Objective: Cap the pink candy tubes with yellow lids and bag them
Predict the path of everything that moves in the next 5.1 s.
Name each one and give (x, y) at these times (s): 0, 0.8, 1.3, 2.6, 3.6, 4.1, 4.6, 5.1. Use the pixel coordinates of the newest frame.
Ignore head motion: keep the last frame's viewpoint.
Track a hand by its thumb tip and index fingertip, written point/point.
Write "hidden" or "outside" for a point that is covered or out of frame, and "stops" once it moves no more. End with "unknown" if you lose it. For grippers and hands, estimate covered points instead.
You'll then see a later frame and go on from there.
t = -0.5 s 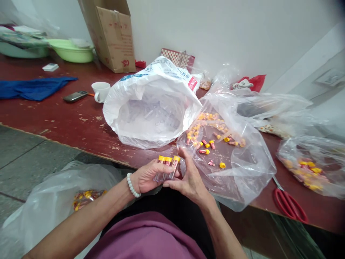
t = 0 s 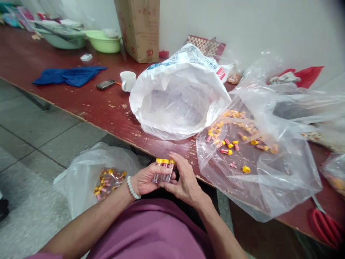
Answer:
bunch of clear tubes with yellow lids: (162, 170) (159, 179) (158, 177) (104, 179) hidden hidden hidden hidden
yellow lid with pink candy: (170, 169) (171, 178) (167, 176) hidden hidden hidden hidden hidden
clear plastic tube: hidden hidden hidden hidden (188, 140) (188, 165) (192, 172) (179, 134)
yellow lid with pink candy: hidden hidden (217, 153) (221, 151) (215, 145) (212, 157) (206, 171) (219, 189)
left hand: (171, 173)/(175, 170) (167, 186)/(174, 175) (168, 183)/(170, 176) (111, 168)/(106, 161) (192, 145)/(193, 133) (188, 158)/(186, 157) (196, 162)/(194, 176) (212, 174)/(205, 191)
right hand: (161, 186)/(170, 157) (159, 192)/(167, 168) (156, 191)/(165, 160) (219, 155)/(221, 148) (211, 150)/(214, 145) (210, 162)/(214, 154) (214, 163)/(204, 159) (217, 151)/(214, 143)

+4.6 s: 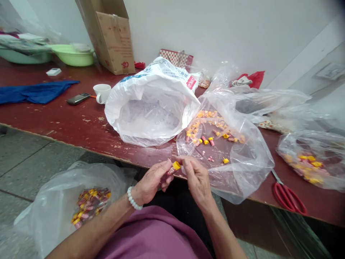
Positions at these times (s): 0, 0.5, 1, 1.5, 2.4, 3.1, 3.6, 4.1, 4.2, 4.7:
clear plastic tube: (169, 172) (157, 138) (151, 119) (156, 121) (167, 158) (147, 168) hidden hidden hidden hidden
yellow lid with pink candy: (175, 167) (186, 180) (155, 117) (161, 118) (173, 152) (153, 160) hidden hidden hidden hidden
yellow lid with pink candy: hidden hidden (204, 138) (204, 138) (182, 158) (159, 168) hidden hidden hidden hidden
left hand: (171, 162)/(172, 175) (187, 170)/(183, 187) (152, 121)/(156, 122) (159, 121)/(161, 119) (180, 165)/(182, 162) (159, 174)/(161, 164) unknown
right hand: (186, 159)/(178, 158) (187, 148)/(184, 142) (208, 139)/(204, 136) (203, 139)/(202, 135) (189, 160)/(180, 150) (207, 135)/(203, 134) (198, 140)/(199, 137) (196, 137)/(194, 137) (191, 139)/(191, 138) (204, 140)/(204, 144)

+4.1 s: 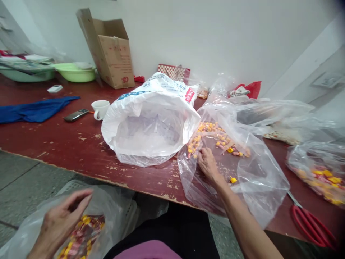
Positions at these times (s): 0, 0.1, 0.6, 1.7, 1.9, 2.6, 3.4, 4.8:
yellow lid with pink candy: hidden hidden (207, 161) (183, 173) (181, 187) (170, 160) (167, 149) hidden
left hand: (89, 198)/(94, 194) (110, 169)/(116, 164) (157, 126)/(159, 129) (179, 176)/(177, 173) (189, 199)/(189, 193) (174, 163)/(176, 163) (174, 151)/(175, 147) unknown
right hand: (199, 154)/(196, 154) (193, 156)/(193, 155) (208, 159)/(208, 163) (185, 172)/(184, 167) (183, 178)/(179, 175) (206, 159)/(209, 151) (202, 156)/(202, 153) (212, 151)/(212, 147)

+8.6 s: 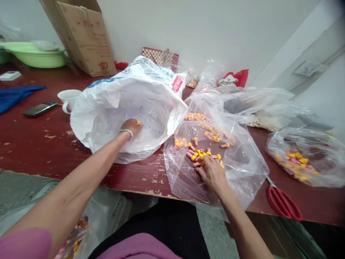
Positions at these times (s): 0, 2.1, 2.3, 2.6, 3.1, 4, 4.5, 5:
yellow lid with pink candy: hidden (206, 174) (207, 173) (207, 173) (211, 171) (184, 171) (167, 172) (174, 177)
yellow lid with pink candy: hidden hidden hidden hidden hidden (224, 174) (223, 166) (208, 167)
right hand: (198, 166)/(199, 162) (203, 175)/(205, 172) (205, 174)/(206, 170) (205, 175)/(206, 170) (211, 175)/(214, 170) (173, 164)/(172, 153) (220, 167)/(223, 165) (211, 171)/(208, 162)

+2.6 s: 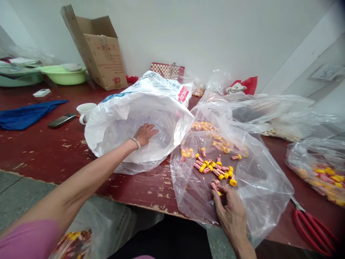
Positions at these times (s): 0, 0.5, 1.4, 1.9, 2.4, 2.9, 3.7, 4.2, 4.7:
yellow lid with pink candy: (217, 189) (220, 188) (191, 187) (172, 186) (180, 193) (185, 214) (157, 219) (154, 219) (150, 227)
yellow lid with pink candy: hidden hidden (236, 195) (235, 181) (216, 184) (199, 199) (164, 229) (157, 228) (154, 235)
left hand: (147, 135)/(157, 132) (152, 139)/(154, 138) (183, 217)/(182, 220) (175, 195)/(176, 189) (181, 201)/(182, 199) (183, 222)/(183, 226) (171, 257)/(172, 241) (167, 241)/(167, 234) (165, 241)/(164, 244)
right hand: (214, 191)/(216, 186) (221, 192)/(224, 186) (178, 180)/(178, 167) (231, 182)/(235, 180) (220, 188)/(217, 178) (199, 183)/(196, 170) (175, 175)/(166, 169) outside/(153, 209) outside/(153, 209)

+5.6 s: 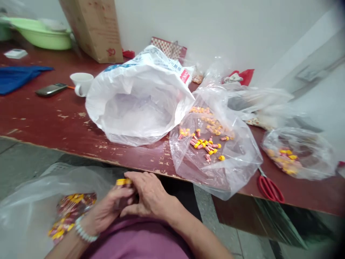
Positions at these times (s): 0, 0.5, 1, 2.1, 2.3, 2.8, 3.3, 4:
clear plastic tube: hidden hidden hidden hidden (153, 113) (162, 140) (167, 153) hidden
yellow lid with pink candy: hidden hidden hidden (220, 149) (220, 149) (185, 144) (175, 151) hidden
right hand: (121, 216)/(126, 174) (210, 149)/(211, 146) (209, 148)/(210, 146) (216, 148)/(218, 146) (217, 148)/(219, 146) (183, 142)/(181, 142) (189, 142)/(187, 138) (180, 159)/(181, 154)

